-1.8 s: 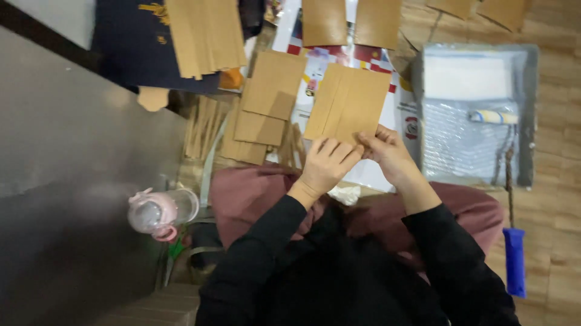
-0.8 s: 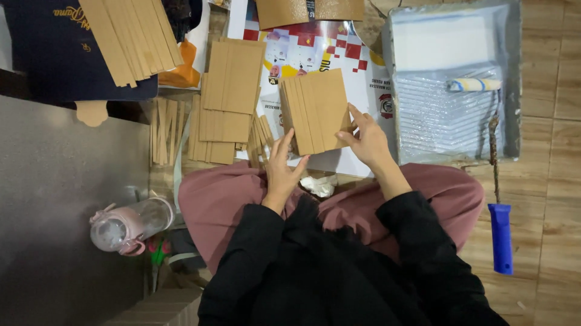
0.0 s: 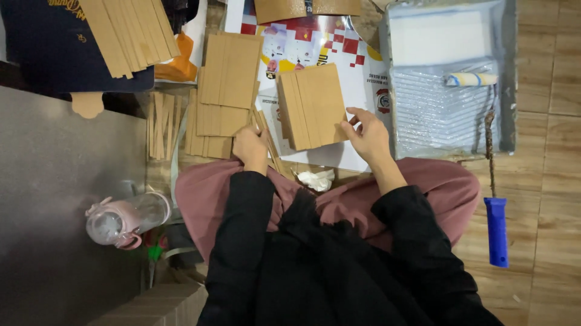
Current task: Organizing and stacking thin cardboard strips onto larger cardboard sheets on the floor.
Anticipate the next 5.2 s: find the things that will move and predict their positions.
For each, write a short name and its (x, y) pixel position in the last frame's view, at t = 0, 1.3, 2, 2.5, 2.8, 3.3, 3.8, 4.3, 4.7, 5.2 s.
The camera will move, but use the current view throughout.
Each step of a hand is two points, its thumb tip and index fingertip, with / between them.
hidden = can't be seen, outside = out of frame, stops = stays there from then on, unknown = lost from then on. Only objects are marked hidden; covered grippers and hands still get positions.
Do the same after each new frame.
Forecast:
thin cardboard strip: (270, 143) (318, 159) (323, 103) (317, 104) stops
thin cardboard strip: hidden (251, 129) (251, 129) (251, 129) (251, 129) (251, 129) (260, 121) (250, 144) (271, 158) (300, 160)
left hand: (265, 132)/(260, 133) (304, 174)/(306, 173) (296, 154)/(292, 142) (302, 156)/(291, 132) (302, 156)/(291, 132) (267, 139)/(266, 126) (250, 131)/(253, 130) (244, 140)/(243, 136) (280, 161)/(276, 155) (300, 171)/(300, 164)
right hand: (342, 123)/(349, 111) (320, 149)/(322, 145) (328, 112)/(331, 106) (324, 114)/(327, 108) (323, 114)/(325, 109) (328, 111)/(329, 108) (342, 121)/(341, 118) (345, 137)/(343, 133) (300, 176)/(301, 167) (309, 175)/(311, 171)

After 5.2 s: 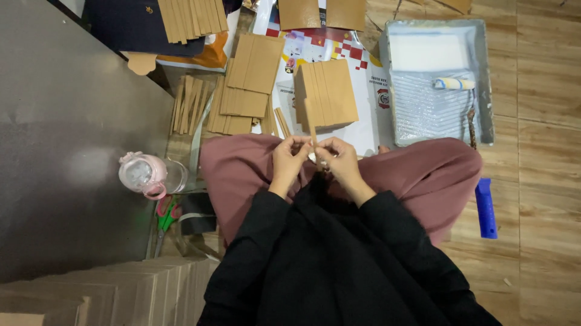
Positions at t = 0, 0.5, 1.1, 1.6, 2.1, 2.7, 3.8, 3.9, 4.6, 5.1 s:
thin cardboard strip: (311, 131) (341, 95) (330, 93) stops
thin cardboard strip: (283, 122) (283, 122) (283, 122) (283, 122) (283, 122) (286, 127) (301, 123) (310, 127) (331, 135) (333, 118)
thin cardboard strip: (279, 123) (279, 123) (279, 123) (279, 123) (279, 123) (285, 128) (299, 123) (308, 127) (304, 128) (303, 127)
left hand: (309, 146)/(309, 140) (320, 137)/(304, 105) (319, 131)/(302, 101) (320, 130)/(302, 100) (317, 137)/(297, 103) (290, 143)/(280, 145) (308, 141)/(300, 134) (317, 146)/(310, 141) (309, 137)/(310, 138) (307, 137)/(307, 139)
right hand: (317, 151)/(318, 148) (349, 112)/(349, 102) (340, 109)/(340, 104) (333, 123)/(341, 102) (335, 130)/(339, 102) (335, 121)/(342, 106) (335, 125)/(336, 119) (320, 140)/(322, 134) (333, 129)/(334, 129) (345, 122)/(344, 119)

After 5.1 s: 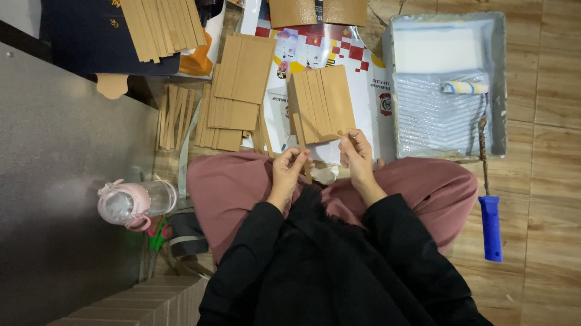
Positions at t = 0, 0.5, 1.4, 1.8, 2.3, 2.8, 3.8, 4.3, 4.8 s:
thin cardboard strip: (332, 134) (316, 126) (337, 103) (331, 104) stops
thin cardboard strip: (300, 141) (296, 138) (290, 139) (286, 136) (294, 141) (295, 144) (338, 102) stops
left hand: (304, 153)/(305, 154) (294, 147)/(301, 151) (283, 143)/(289, 136) (288, 144)/(294, 137) (295, 149)/(297, 147) (300, 152)/(298, 152) (296, 147)/(299, 139) (297, 146)/(299, 138) (269, 131)/(272, 124)
right hand: (345, 138)/(344, 135) (334, 145)/(326, 144) (345, 119)/(346, 110) (341, 118)/(342, 112) (341, 119)/(341, 117) (300, 174)/(303, 168) (346, 125)/(349, 118) (344, 127)/(347, 120) (346, 120)/(348, 114)

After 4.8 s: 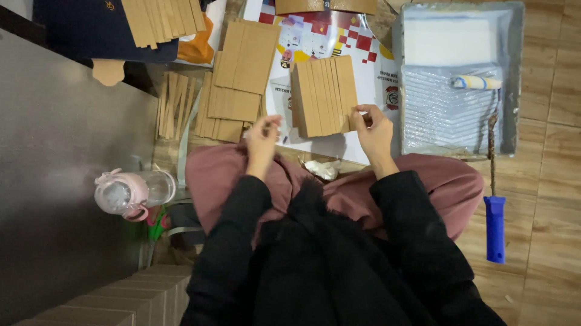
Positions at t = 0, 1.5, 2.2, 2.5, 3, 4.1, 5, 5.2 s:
thin cardboard strip: hidden (334, 151) (332, 160) (337, 142) (329, 156) (355, 98) stops
left hand: (276, 125)/(279, 118) (332, 166)/(337, 163) (330, 167)/(333, 169) (329, 171)/(330, 174) (331, 170)/(333, 169) (332, 168)/(338, 160) stops
right hand: (356, 115)/(358, 110) (336, 146)/(326, 147) (334, 155)/(332, 155) (334, 158)/(334, 157) (329, 160)/(333, 157) (358, 110)/(361, 103) stops

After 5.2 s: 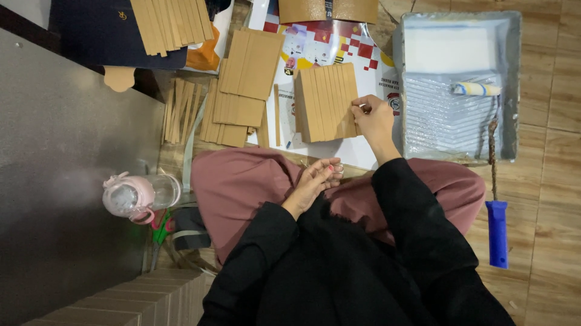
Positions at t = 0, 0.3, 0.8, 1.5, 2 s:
left hand: (331, 167)/(337, 161) (320, 152)/(323, 149) (278, 135)/(272, 122) (278, 136)/(270, 125) (281, 140)/(274, 140)
right hand: (355, 110)/(356, 105) (355, 125)/(358, 113) (344, 144)/(356, 115) (342, 143)/(355, 117) (338, 142)/(356, 118)

